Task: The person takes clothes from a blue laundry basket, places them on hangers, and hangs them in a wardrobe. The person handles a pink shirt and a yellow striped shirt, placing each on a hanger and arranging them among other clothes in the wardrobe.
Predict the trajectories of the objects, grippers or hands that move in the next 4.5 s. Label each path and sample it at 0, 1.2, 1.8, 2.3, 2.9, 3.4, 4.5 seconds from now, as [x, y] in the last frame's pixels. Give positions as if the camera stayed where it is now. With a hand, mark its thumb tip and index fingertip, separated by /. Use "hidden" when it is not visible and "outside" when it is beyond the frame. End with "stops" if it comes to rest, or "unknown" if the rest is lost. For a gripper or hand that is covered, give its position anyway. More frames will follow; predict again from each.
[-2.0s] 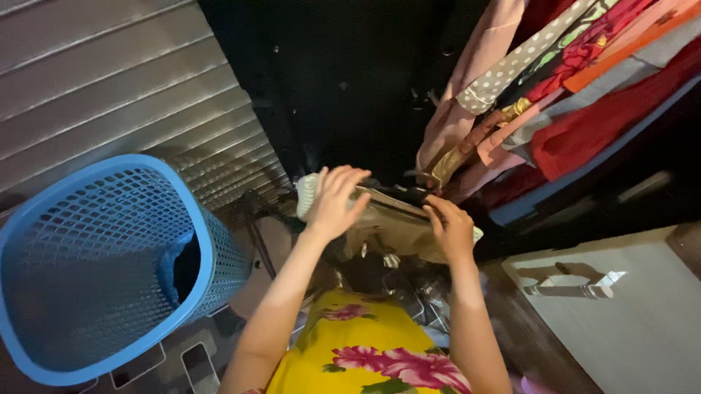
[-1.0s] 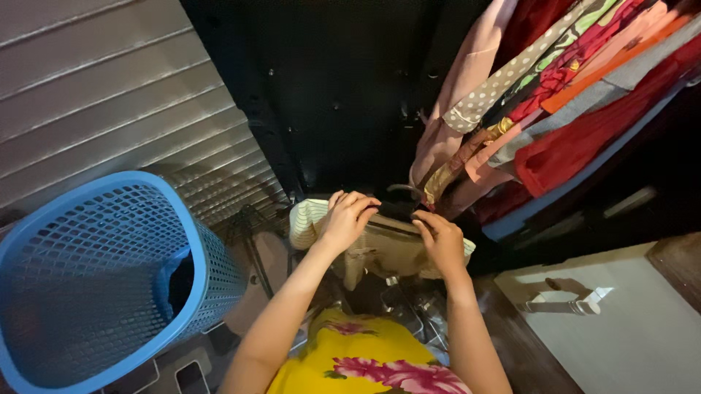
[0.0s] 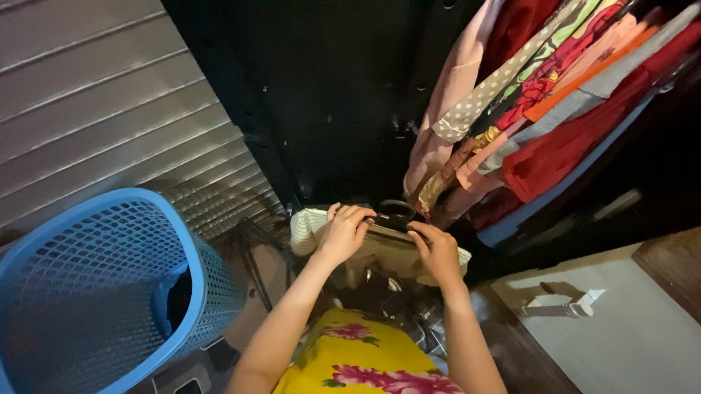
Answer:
yellow striped shirt: [383, 252] [376, 250] [372, 251] [369, 255] stops
black hanger: [392, 221] [383, 218] [373, 216] stops
left hand: [367, 222]/[372, 214] [366, 220]/[370, 213] [359, 217]/[359, 214] [357, 216]/[356, 218] [357, 217]/[354, 218] [359, 217]/[358, 216] [360, 216]/[359, 213]
right hand: [411, 233]/[412, 224] [413, 234]/[418, 219] [430, 231]/[432, 227] [424, 238]/[430, 225] [427, 236]/[429, 229] stops

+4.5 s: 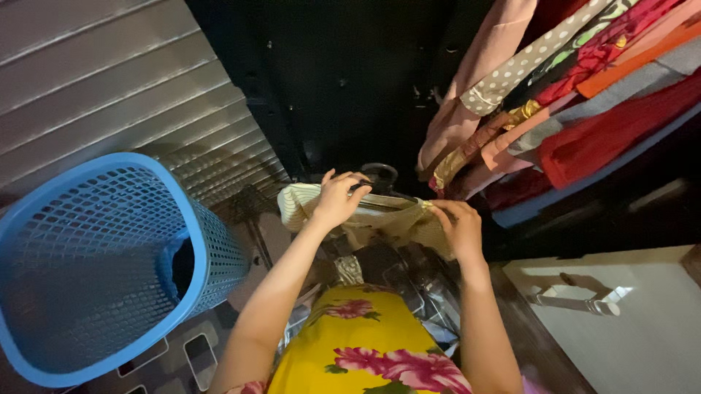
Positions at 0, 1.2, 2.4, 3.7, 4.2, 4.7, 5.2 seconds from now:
yellow striped shirt: [372, 223] [370, 223] [370, 226] [378, 228] [382, 231] [383, 231] [389, 238]
black hanger: [380, 187] [377, 189] [377, 190] [376, 195] [382, 198] [385, 199] [399, 207]
left hand: [368, 187]/[367, 184] [365, 188]/[362, 188] [366, 191]/[364, 191] [364, 195]/[367, 194] [369, 199]/[371, 194] [373, 200]/[374, 198] [386, 204]/[387, 202]
right hand: [434, 208]/[434, 201] [428, 217]/[427, 206] [421, 214]/[420, 205] [419, 222]/[422, 209] [426, 222]/[428, 214] [427, 223]/[428, 215] [416, 222]/[419, 212]

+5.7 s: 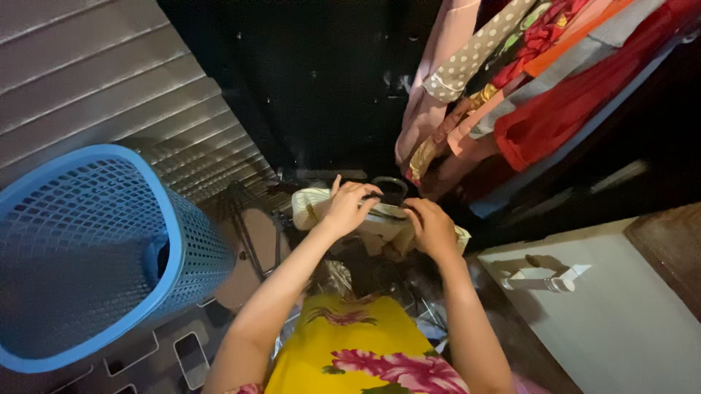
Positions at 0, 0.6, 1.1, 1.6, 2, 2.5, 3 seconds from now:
yellow striped shirt: [381, 229] [381, 228] [378, 229] [378, 227] [378, 232] [381, 230] [430, 249]
black hanger: [390, 198] [394, 199] [393, 200] [395, 198] [390, 199] [393, 195] [442, 183]
left hand: [373, 202]/[376, 195] [353, 196]/[357, 189] [349, 197]/[354, 191] [333, 197]/[340, 190] [354, 202]/[355, 194] [371, 193]/[374, 189] [425, 183]/[428, 180]
right hand: [407, 211]/[408, 203] [415, 211]/[418, 203] [413, 211]/[415, 204] [419, 209]/[421, 201] [412, 212]/[415, 203] [430, 233]/[439, 225] [476, 285]/[476, 270]

